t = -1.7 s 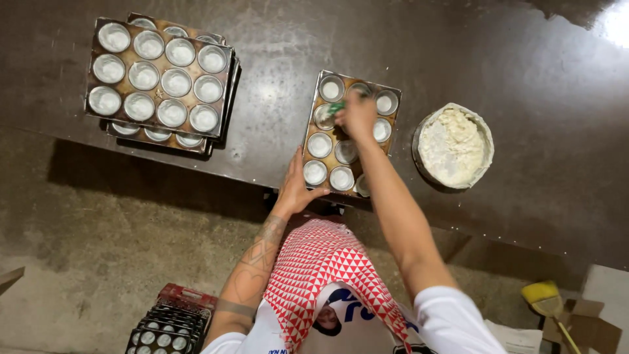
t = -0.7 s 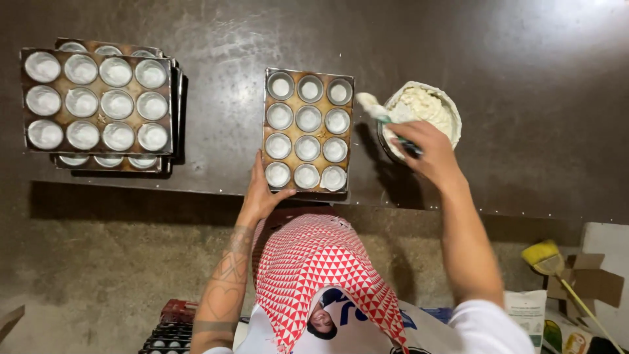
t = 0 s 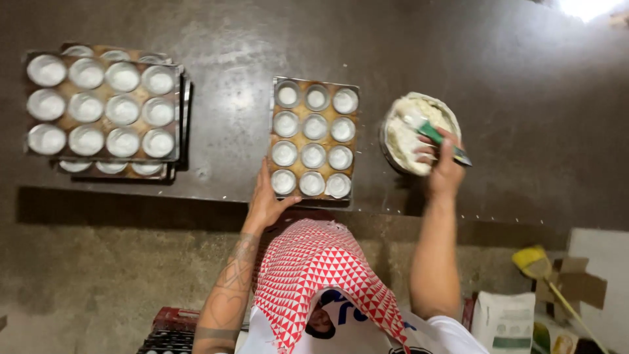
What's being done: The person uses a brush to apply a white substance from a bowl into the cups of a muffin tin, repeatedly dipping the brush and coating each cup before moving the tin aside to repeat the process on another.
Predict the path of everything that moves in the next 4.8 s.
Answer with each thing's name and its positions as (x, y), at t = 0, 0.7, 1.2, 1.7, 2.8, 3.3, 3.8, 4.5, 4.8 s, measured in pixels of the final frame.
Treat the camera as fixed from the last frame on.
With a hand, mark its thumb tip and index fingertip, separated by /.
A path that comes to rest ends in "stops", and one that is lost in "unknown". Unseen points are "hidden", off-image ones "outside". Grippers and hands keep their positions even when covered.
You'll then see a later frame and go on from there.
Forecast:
green-handled brush: (429, 132) (391, 131) (329, 82) (455, 139) (319, 85) (353, 165) (391, 147) (393, 154) (383, 158)
twelve-cup muffin tin: (314, 141) (314, 141) (314, 141) (314, 141) (314, 141) (322, 129) (322, 111) (118, 72) (121, 96)
left hand: (300, 199)/(260, 158) (300, 200)/(261, 157) (300, 198)/(260, 156) (300, 200)/(262, 158) (301, 201)/(262, 157) (298, 190)/(270, 167) (272, 150)/(269, 140) (83, 121)/(86, 113) (111, 137)/(112, 136)
right hand: (449, 141)/(439, 129) (397, 144)/(396, 133) (338, 66)/(332, 75) (463, 137)/(459, 137) (337, 76)/(324, 79) (379, 168)/(360, 163) (424, 159)/(404, 148) (422, 167)/(404, 152) (410, 169)/(393, 155)

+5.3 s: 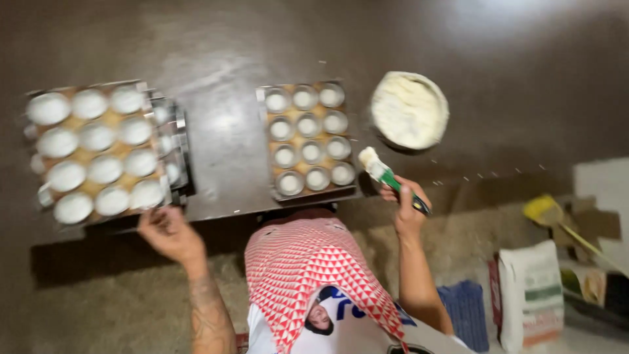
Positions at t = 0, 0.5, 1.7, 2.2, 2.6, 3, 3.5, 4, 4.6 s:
green-handled brush: (390, 180) (423, 131) (414, 159) (389, 160) (304, 205) (381, 177) (418, 132) (286, 206) (399, 166)
left hand: (171, 209)/(152, 209) (296, 210)/(248, 175) (294, 210)/(250, 176) (291, 212)/(247, 176) (288, 212)/(244, 177) (292, 210)/(250, 174) (286, 210)/(244, 175) (286, 208)/(248, 175) (293, 207)/(247, 175)
right hand: (406, 186)/(397, 179) (427, 126)/(427, 126) (422, 161)/(418, 159) (395, 163)/(392, 157) (312, 211)/(304, 207) (402, 175)/(388, 172) (422, 127)/(421, 129) (309, 219)/(291, 216) (414, 162)/(403, 160)

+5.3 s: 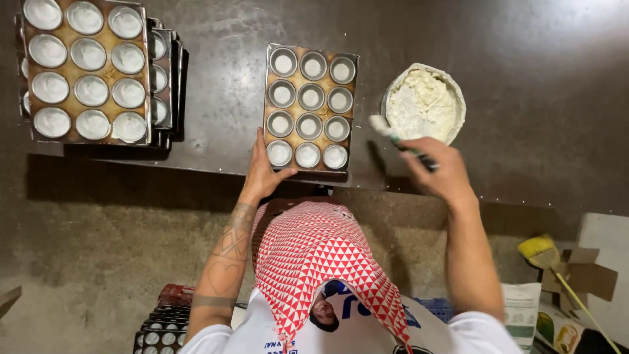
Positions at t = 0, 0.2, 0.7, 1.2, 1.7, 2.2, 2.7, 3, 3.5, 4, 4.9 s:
green-handled brush: (401, 144) (356, 144) (409, 146) (458, 139) (325, 141) (399, 140) (456, 134) (363, 144) (298, 116) (470, 130) (348, 97)
right hand: (408, 155)/(406, 145) (372, 163)/(356, 150) (431, 152)/(417, 144) (456, 129)/(461, 131) (348, 160)/(326, 149) (421, 148)/(408, 139) (463, 127)/(462, 130) (372, 164)/(366, 148) (298, 99)/(297, 107) (485, 130)/(478, 134) (342, 96)/(343, 95)

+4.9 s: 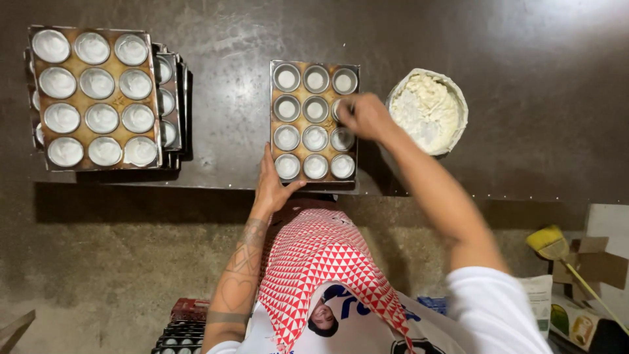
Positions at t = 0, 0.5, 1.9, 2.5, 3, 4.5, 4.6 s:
green-handled brush: (346, 109) (457, 147) (393, 132) (464, 132) (309, 128) (377, 107) (361, 101)
right hand: (340, 109)/(340, 107) (469, 150)/(462, 145) (414, 138)/(401, 131) (472, 125)/(467, 130) (330, 145)/(309, 137) (394, 134)/(380, 119) (372, 115)/(363, 106)

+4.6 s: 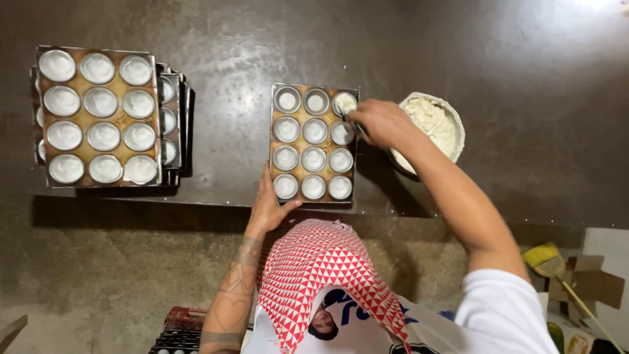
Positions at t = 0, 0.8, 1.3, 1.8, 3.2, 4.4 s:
green-handled brush: (352, 116) (445, 145) (345, 131) (372, 110) (312, 89) (363, 153)
twelve-cup muffin tin: (314, 145) (314, 145) (314, 145) (314, 145) (314, 145) (326, 126)
left hand: (301, 203)/(263, 162) (301, 203)/(264, 161) (300, 206)/(263, 164) (304, 206)/(267, 164) (306, 207)/(268, 165) (278, 166)/(273, 158)
right hand: (363, 129)/(353, 121) (451, 141)/(449, 144) (371, 156)/(345, 138) (396, 116)/(379, 110) (320, 74)/(311, 84) (380, 162)/(368, 152)

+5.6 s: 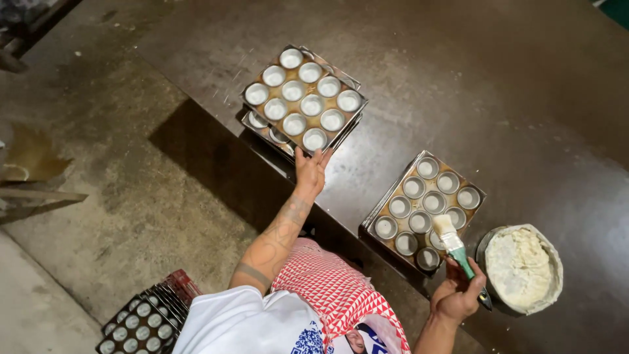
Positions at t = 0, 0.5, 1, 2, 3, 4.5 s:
green-handled brush: (459, 256) (455, 263) (449, 262) (446, 285) (507, 271) (508, 280)
left hand: (320, 152)/(300, 142) (288, 163)/(261, 151) (275, 189)/(256, 172) (363, 254)/(355, 201) stops
right hand: (485, 279)/(470, 260) (479, 287)/(465, 267) (466, 280)/(458, 267) (446, 307)/(446, 294) (510, 266)/(511, 268) (511, 276)/(510, 279)

